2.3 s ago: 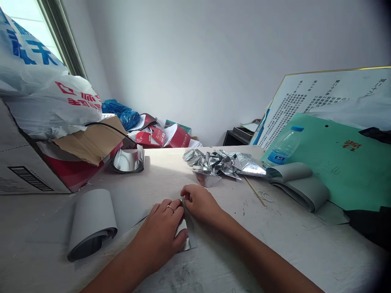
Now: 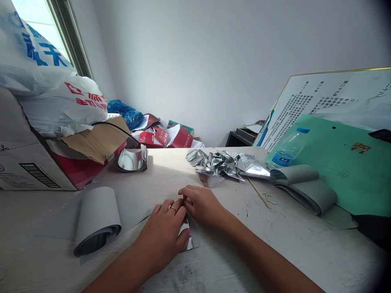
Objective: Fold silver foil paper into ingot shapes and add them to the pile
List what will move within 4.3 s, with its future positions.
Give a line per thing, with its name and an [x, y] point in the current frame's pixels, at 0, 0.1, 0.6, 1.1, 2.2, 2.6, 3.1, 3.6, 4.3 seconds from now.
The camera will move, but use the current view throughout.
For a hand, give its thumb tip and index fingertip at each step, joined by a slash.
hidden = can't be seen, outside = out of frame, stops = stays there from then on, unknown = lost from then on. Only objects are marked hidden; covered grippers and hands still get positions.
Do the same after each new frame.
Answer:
right hand: [187, 201]/[178, 196] [187, 201]/[179, 197] [188, 199]/[181, 195] [191, 204]/[185, 204] stops

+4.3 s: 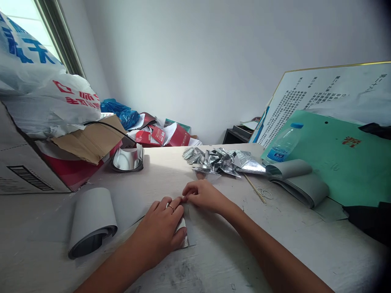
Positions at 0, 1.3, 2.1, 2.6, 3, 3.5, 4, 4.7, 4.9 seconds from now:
silver foil paper sheet: [181, 223] [170, 217] stops
left hand: [182, 227]/[184, 217] [172, 211]/[175, 205] [174, 216]/[175, 205] [175, 220]/[177, 203] stops
right hand: [187, 198]/[183, 199] [184, 220]/[179, 219] [187, 222]/[181, 226] [185, 221]/[182, 224] stops

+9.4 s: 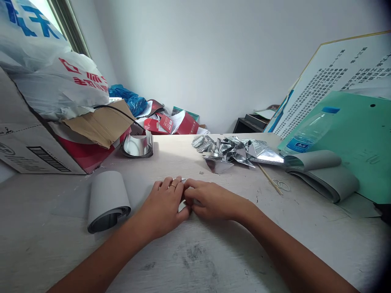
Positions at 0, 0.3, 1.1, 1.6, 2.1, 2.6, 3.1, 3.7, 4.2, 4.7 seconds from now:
left hand: [186, 203]/[186, 186] [186, 203]/[186, 186] [188, 203]/[187, 186] [187, 203]/[187, 187] [188, 203]/[187, 186] [186, 203]/[187, 186] [187, 203]/[187, 186] [188, 203]/[188, 189] [172, 190]/[175, 194] [175, 189]/[175, 194]
right hand: [195, 206]/[192, 207] [194, 206]/[192, 207] [195, 205]/[192, 207] [194, 205]/[192, 207] [194, 205]/[191, 207] [194, 205]/[191, 207] [194, 205]/[191, 207] [192, 205]/[191, 206] [197, 203]/[194, 200] [208, 206]/[194, 210]

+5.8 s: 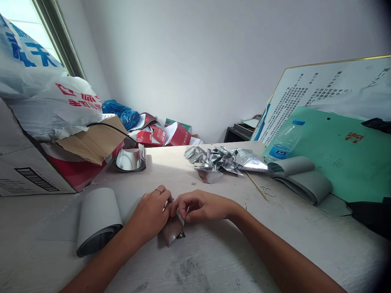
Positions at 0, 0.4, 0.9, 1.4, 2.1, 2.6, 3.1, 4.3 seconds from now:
silver foil paper sheet: [173, 227] [172, 230] [176, 233] [175, 224] [176, 218] stops
left hand: [166, 202]/[170, 207] [167, 203]/[171, 207] [169, 210]/[173, 210] [179, 224]/[177, 214] [180, 226]/[180, 210] [182, 226]/[180, 209] [182, 227]/[180, 210] [181, 225]/[181, 207]
right hand: [187, 222]/[186, 220] [187, 222]/[183, 221] [192, 228]/[187, 230] [190, 231]/[186, 232] [190, 230]/[187, 232] [186, 230]/[187, 226] [189, 226]/[187, 226] [188, 224]/[186, 226]

